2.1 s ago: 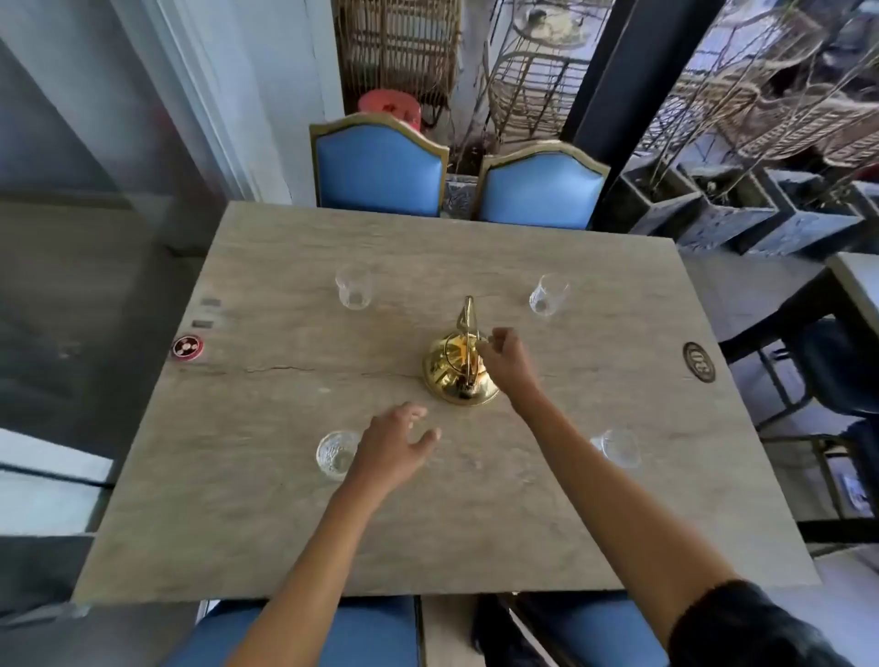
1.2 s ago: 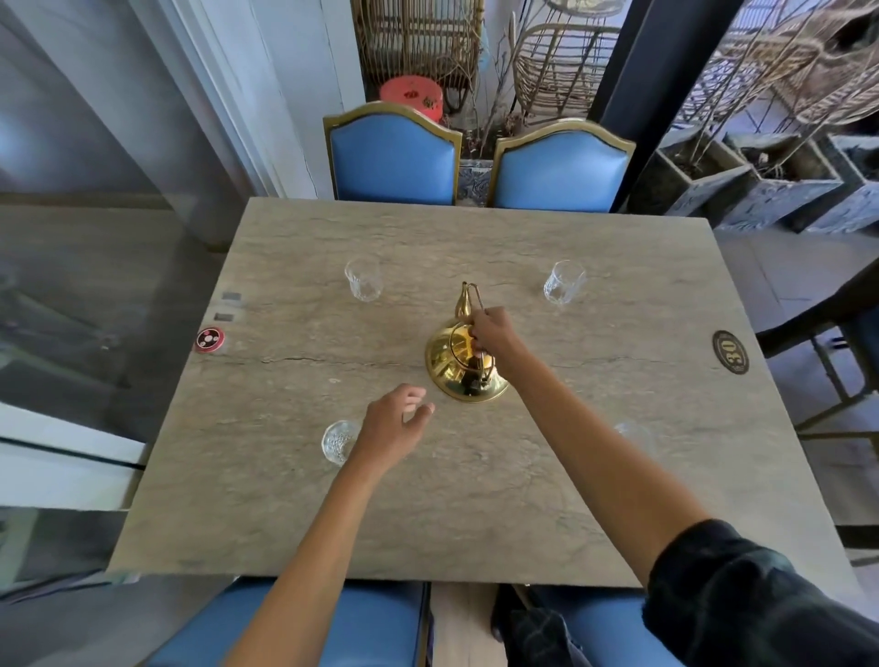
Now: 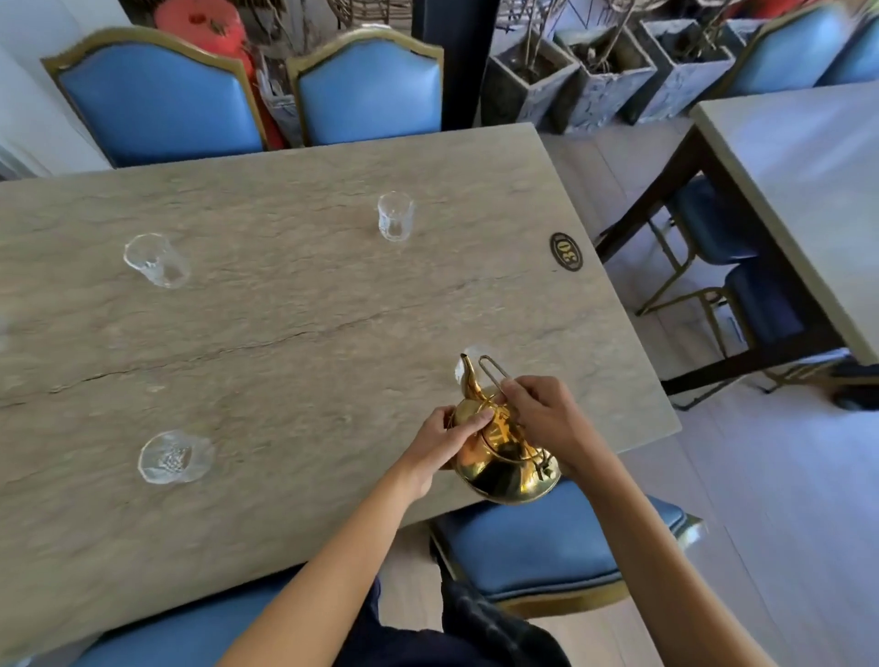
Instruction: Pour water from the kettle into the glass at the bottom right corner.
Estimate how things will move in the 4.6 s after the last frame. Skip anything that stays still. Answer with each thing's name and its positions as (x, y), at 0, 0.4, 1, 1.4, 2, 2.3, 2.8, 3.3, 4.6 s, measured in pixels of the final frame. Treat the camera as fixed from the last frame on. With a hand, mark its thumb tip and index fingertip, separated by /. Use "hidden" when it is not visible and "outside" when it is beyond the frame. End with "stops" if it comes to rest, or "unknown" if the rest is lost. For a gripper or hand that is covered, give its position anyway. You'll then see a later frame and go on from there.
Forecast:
golden kettle: (504, 450) (542, 454) (551, 451) (549, 451) (554, 456) (554, 458) (552, 456) (552, 456) (543, 456)
left hand: (499, 413)/(478, 418) (531, 409)/(514, 427) (530, 405)/(527, 437) (530, 404)/(527, 437) (533, 411)/(533, 445) (534, 409)/(532, 442) (532, 410)/(533, 442) (532, 410)/(531, 444) (530, 410)/(521, 435)
right hand: (504, 380)/(496, 412) (527, 378)/(520, 392) (530, 364)/(524, 357) (528, 364)/(523, 357) (531, 367)/(525, 360) (532, 368)/(527, 361) (531, 365)/(524, 360) (527, 368)/(521, 368) (531, 380)/(531, 402)

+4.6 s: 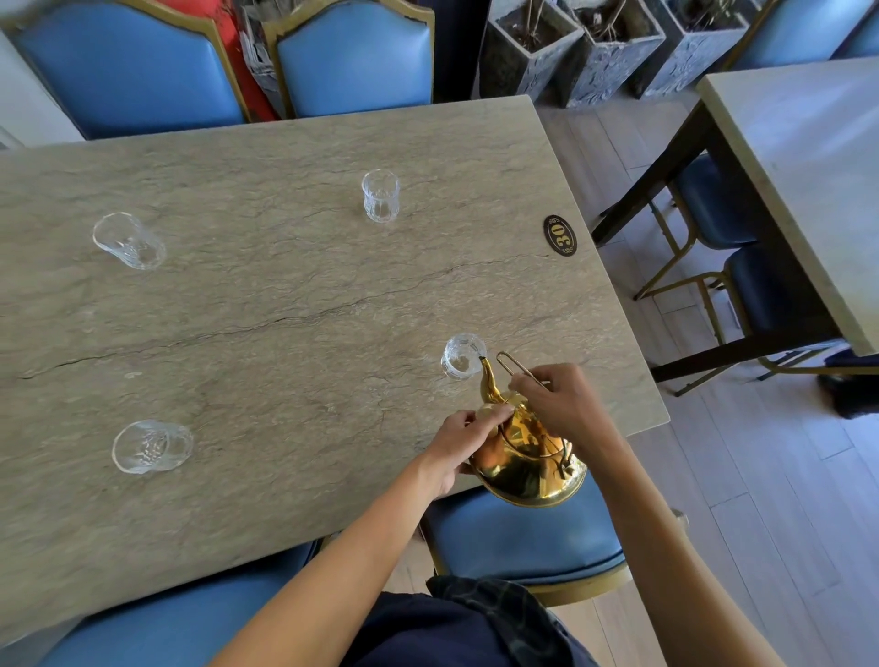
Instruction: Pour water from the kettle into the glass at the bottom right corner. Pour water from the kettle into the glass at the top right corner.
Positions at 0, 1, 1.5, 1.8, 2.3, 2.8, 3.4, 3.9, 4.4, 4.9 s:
golden kettle: (526, 452) (408, 295) (405, 230) (415, 241) (429, 237) (434, 233) (439, 230) (439, 226) (440, 222) (442, 218)
left hand: (514, 405)/(506, 429) (407, 252)/(396, 264) (400, 189)/(381, 203) (408, 203)/(403, 227) (410, 199)/(414, 235) (407, 192)/(415, 233) (408, 190)/(417, 232) (410, 185)/(420, 230) (408, 181)/(418, 226) (410, 179)/(419, 223)
right hand: (515, 376)/(516, 398) (414, 219)/(411, 245) (399, 157)/(403, 183) (406, 179)/(414, 202) (407, 168)/(418, 187) (404, 158)/(410, 177) (407, 156)/(417, 174) (405, 149)/(416, 168) (405, 145)/(411, 164) (406, 141)/(413, 160)

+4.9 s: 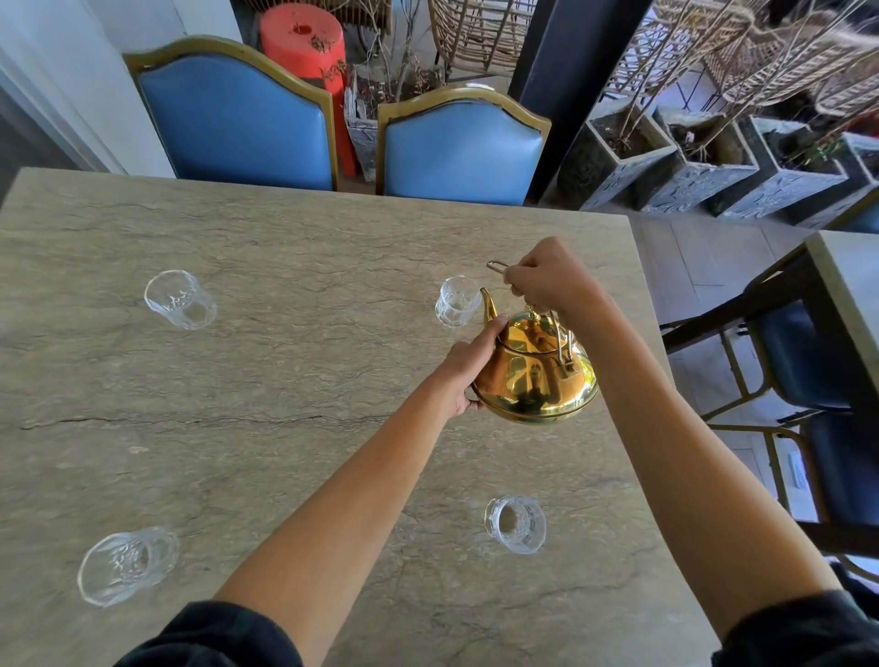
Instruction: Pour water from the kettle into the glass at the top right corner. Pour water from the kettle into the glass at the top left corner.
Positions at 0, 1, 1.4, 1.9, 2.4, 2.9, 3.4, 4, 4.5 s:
golden kettle: (533, 367) (531, 371) (529, 372) (497, 381) (488, 397) (342, 474) (126, 461) (164, 399) (189, 379)
left hand: (506, 315)/(499, 354) (504, 320)/(500, 361) (502, 322)/(498, 361) (498, 333)/(488, 359) (499, 350)/(472, 341) (348, 425)/(337, 381) (115, 417)/(141, 379) (139, 357)/(160, 355) (145, 332)/(178, 357)
right hand: (514, 277)/(515, 297) (511, 282)/(513, 299) (513, 285)/(516, 302) (506, 311)/(508, 336) (522, 336)/(510, 354) (359, 408)/(345, 429) (96, 386)/(93, 404) (123, 311)/(150, 343) (133, 281)/(156, 304)

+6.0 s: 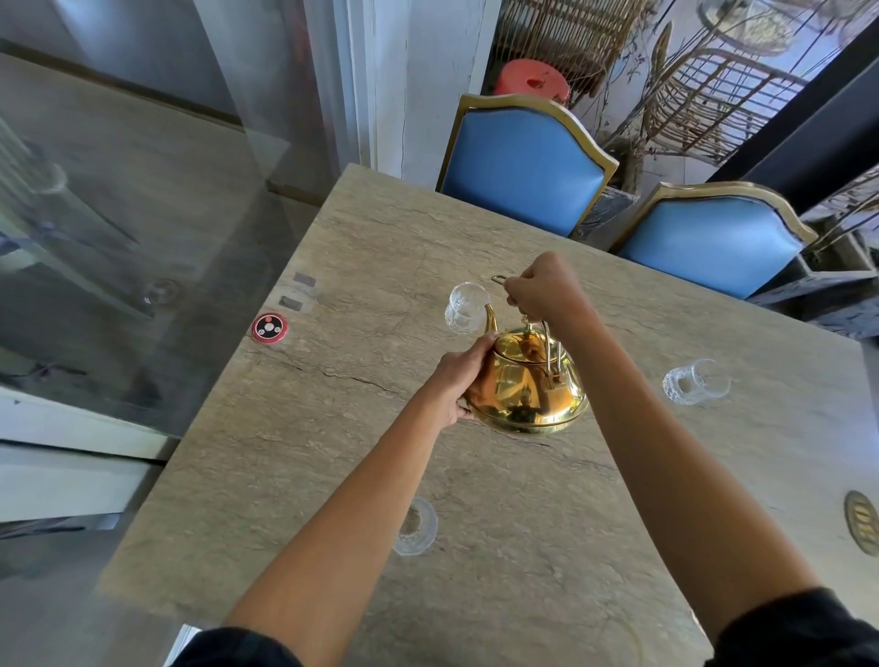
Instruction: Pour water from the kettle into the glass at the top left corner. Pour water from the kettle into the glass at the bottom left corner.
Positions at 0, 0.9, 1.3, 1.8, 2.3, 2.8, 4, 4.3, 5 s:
golden kettle: (526, 382) (524, 381) (523, 381) (523, 382) (518, 382) (508, 381) outside outside outside
left hand: (497, 332)/(491, 366) (497, 332)/(489, 366) (497, 332)/(490, 366) (495, 333)/(489, 366) (491, 330)/(490, 360) (493, 328)/(491, 336) (476, 637)/(474, 634) (463, 647)/(458, 643) (431, 622)/outside
right hand: (514, 286)/(515, 300) (511, 287)/(513, 298) (511, 288)/(512, 300) (512, 289)/(512, 300) (512, 291)/(518, 310) (532, 301)/(521, 320) (531, 659)/(516, 663) (488, 641)/(475, 644) (441, 585)/(454, 611)

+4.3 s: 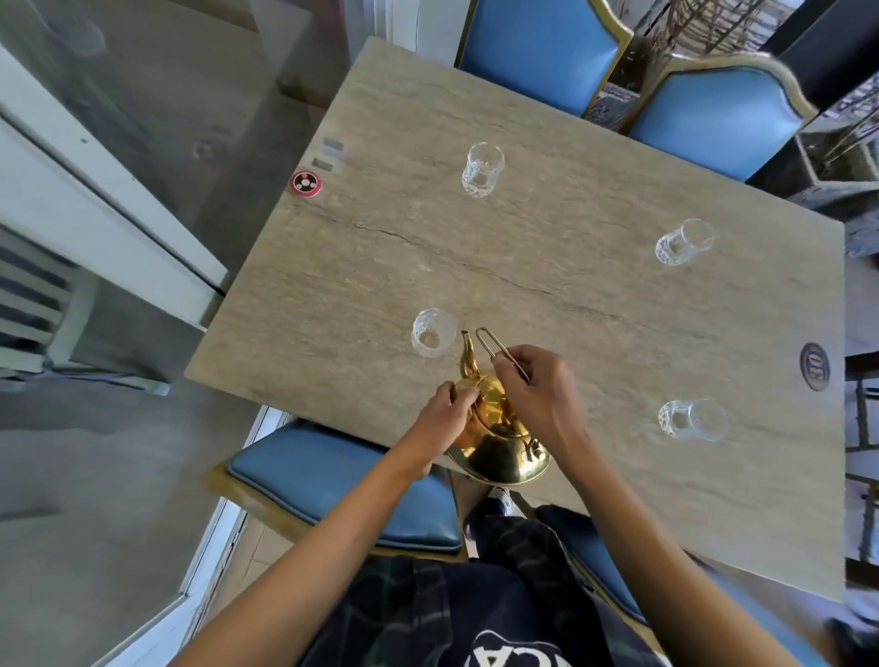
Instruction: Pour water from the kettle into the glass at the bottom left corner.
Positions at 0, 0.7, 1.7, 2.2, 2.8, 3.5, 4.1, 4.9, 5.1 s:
golden kettle: (497, 429) (488, 421) (490, 424) (493, 427) (495, 428) (496, 428) (487, 426) (525, 408) (567, 408)
left hand: (479, 386)/(474, 397) (454, 377)/(471, 405) (456, 376)/(476, 407) (458, 378)/(477, 407) (459, 377)/(481, 407) (460, 379)/(482, 410) (454, 379)/(470, 410) (515, 363)/(502, 347) (564, 367)/(535, 345)
right hand: (500, 357)/(490, 365) (464, 337)/(474, 360) (465, 337)/(478, 358) (468, 340)/(484, 363) (471, 337)/(488, 358) (471, 338)/(486, 358) (468, 341)/(483, 365) (560, 358)/(547, 375) (614, 364)/(599, 376)

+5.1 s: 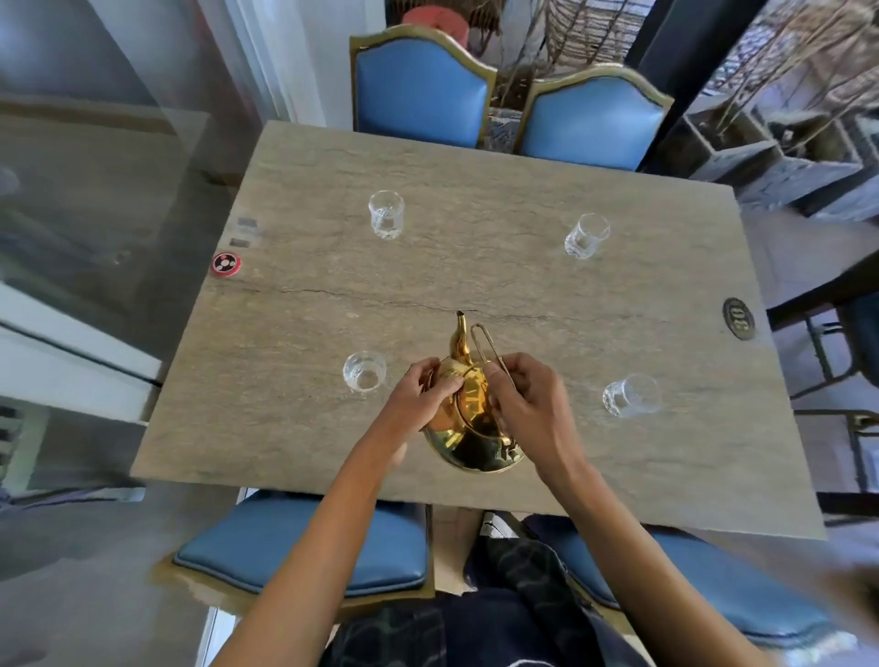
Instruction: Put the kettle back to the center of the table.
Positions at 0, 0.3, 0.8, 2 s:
golden kettle: (472, 415) (514, 409) (511, 383) (493, 303)
left hand: (464, 378)/(445, 363) (507, 377)/(484, 374) (503, 369)/(487, 389) (476, 289)/(469, 307)
right hand: (491, 365)/(483, 379) (540, 361)/(529, 372) (528, 350)/(523, 357) (500, 267)/(496, 277)

